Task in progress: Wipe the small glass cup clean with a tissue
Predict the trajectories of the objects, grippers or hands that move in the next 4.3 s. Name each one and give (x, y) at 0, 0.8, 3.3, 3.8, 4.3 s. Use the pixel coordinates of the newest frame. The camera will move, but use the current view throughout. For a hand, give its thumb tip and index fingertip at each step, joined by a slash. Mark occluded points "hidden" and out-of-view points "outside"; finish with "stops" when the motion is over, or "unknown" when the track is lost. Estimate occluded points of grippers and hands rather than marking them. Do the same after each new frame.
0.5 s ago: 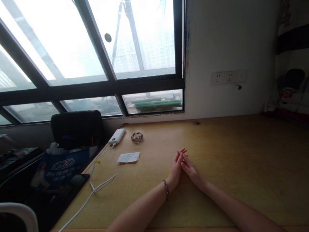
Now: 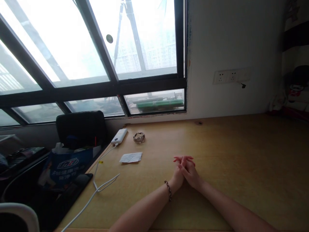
right hand: (179, 164)/(174, 158) (181, 161)/(180, 151) unknown

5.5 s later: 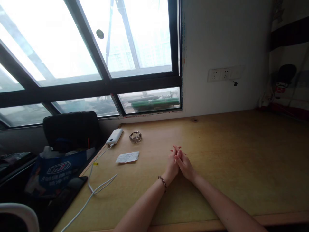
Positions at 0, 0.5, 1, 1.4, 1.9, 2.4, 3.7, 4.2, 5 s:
small glass cup: (136, 137) (136, 137) (136, 137) (136, 137) (136, 137) (136, 137) (147, 136) (179, 150) (174, 154)
white tissue: (127, 157) (128, 157) (194, 155) (193, 153) (182, 144) (180, 145) (178, 155) (185, 156) (178, 161)
left hand: (180, 152)/(182, 149) (155, 146)/(147, 144) (181, 157)/(185, 152) (181, 160)/(182, 158) (178, 156)/(181, 156) (176, 151)/(171, 142) (150, 144)/(150, 141) (181, 159)/(174, 146) (178, 160)/(173, 147)
right hand: (176, 156)/(174, 146) (187, 146)/(184, 145) (184, 148)/(183, 147) (182, 149)/(180, 152) (184, 146)/(181, 148) (185, 146)/(182, 146) (182, 149)/(179, 150) (184, 147)/(180, 145) (178, 152)/(174, 151)

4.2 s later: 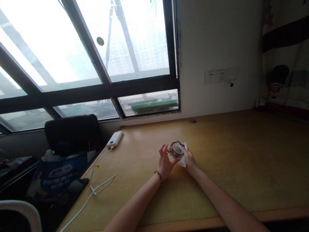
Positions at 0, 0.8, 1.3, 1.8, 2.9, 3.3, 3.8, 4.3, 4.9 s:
small glass cup: (176, 150) (172, 154) (174, 155) (175, 156) (173, 158) (177, 156) (175, 156) (173, 159) (174, 154)
white tissue: (182, 156) (177, 160) (180, 163) (180, 165) (181, 166) (183, 164) (181, 167) stops
left hand: (179, 159)/(172, 146) (177, 160)/(171, 147) (179, 163)/(173, 148) (170, 154)/(173, 148) (168, 150)/(176, 155) (170, 153)/(177, 155) (179, 165)/(175, 147) (171, 155)/(176, 158) (176, 158)/(173, 147)
right hand: (182, 147)/(179, 145) (177, 152)/(173, 152) (177, 155)/(177, 156) (178, 154)/(179, 156) (178, 153)/(178, 156) (180, 153)/(180, 157) (175, 158)/(174, 160) (178, 154)/(178, 157) (178, 155)/(178, 160)

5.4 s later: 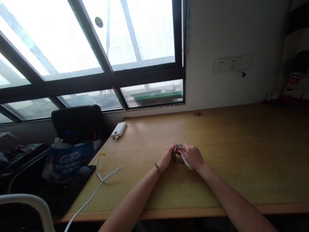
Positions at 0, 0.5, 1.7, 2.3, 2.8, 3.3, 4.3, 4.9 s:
small glass cup: (178, 153) hidden (179, 146) (183, 144) (178, 150) (177, 145) (180, 144) (180, 146)
white tissue: (186, 160) (185, 156) (180, 152) (175, 144) (172, 145) (172, 147) (175, 144) (170, 141)

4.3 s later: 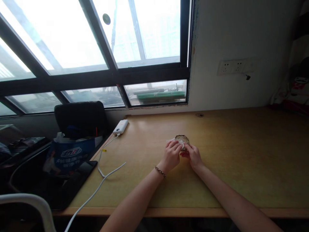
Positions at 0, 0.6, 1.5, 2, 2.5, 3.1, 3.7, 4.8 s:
white tissue: (178, 143) (173, 141) (172, 139) (173, 140) (170, 139) (178, 139) (174, 136) (177, 141)
left hand: (179, 153)/(185, 146) (186, 156)/(184, 147) (186, 155)/(182, 151) (185, 152)/(188, 150) (180, 152)/(180, 156) (181, 147)/(187, 145) (181, 150)/(184, 141) (172, 139)/(176, 140)
right hand: (185, 144)/(182, 145) (185, 144)/(183, 148) (185, 143)/(185, 149) (185, 143)/(183, 147) (186, 142)/(184, 149) (186, 143)/(184, 146) (187, 142)/(186, 145) (182, 147)/(183, 138)

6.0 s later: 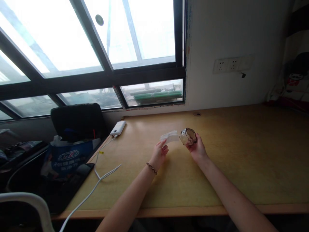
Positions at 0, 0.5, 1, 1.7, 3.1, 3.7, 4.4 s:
small glass cup: (188, 137) (183, 146) (181, 148) (185, 142) (182, 148) (178, 147) (183, 141)
white tissue: (169, 137) (180, 139) (176, 138) (175, 144) (181, 140) (170, 143) (175, 149)
left hand: (166, 140)/(166, 140) (178, 150)/(182, 144) (176, 147)/(180, 144) (177, 147)/(180, 151) (181, 153)/(185, 144) (171, 141)/(175, 143) (177, 148)/(176, 148)
right hand: (195, 134)/(191, 135) (188, 138)/(184, 140) (186, 140)/(184, 143) (193, 137)/(191, 140) (182, 142)/(180, 143) (186, 140)/(184, 145) (191, 137)/(190, 141)

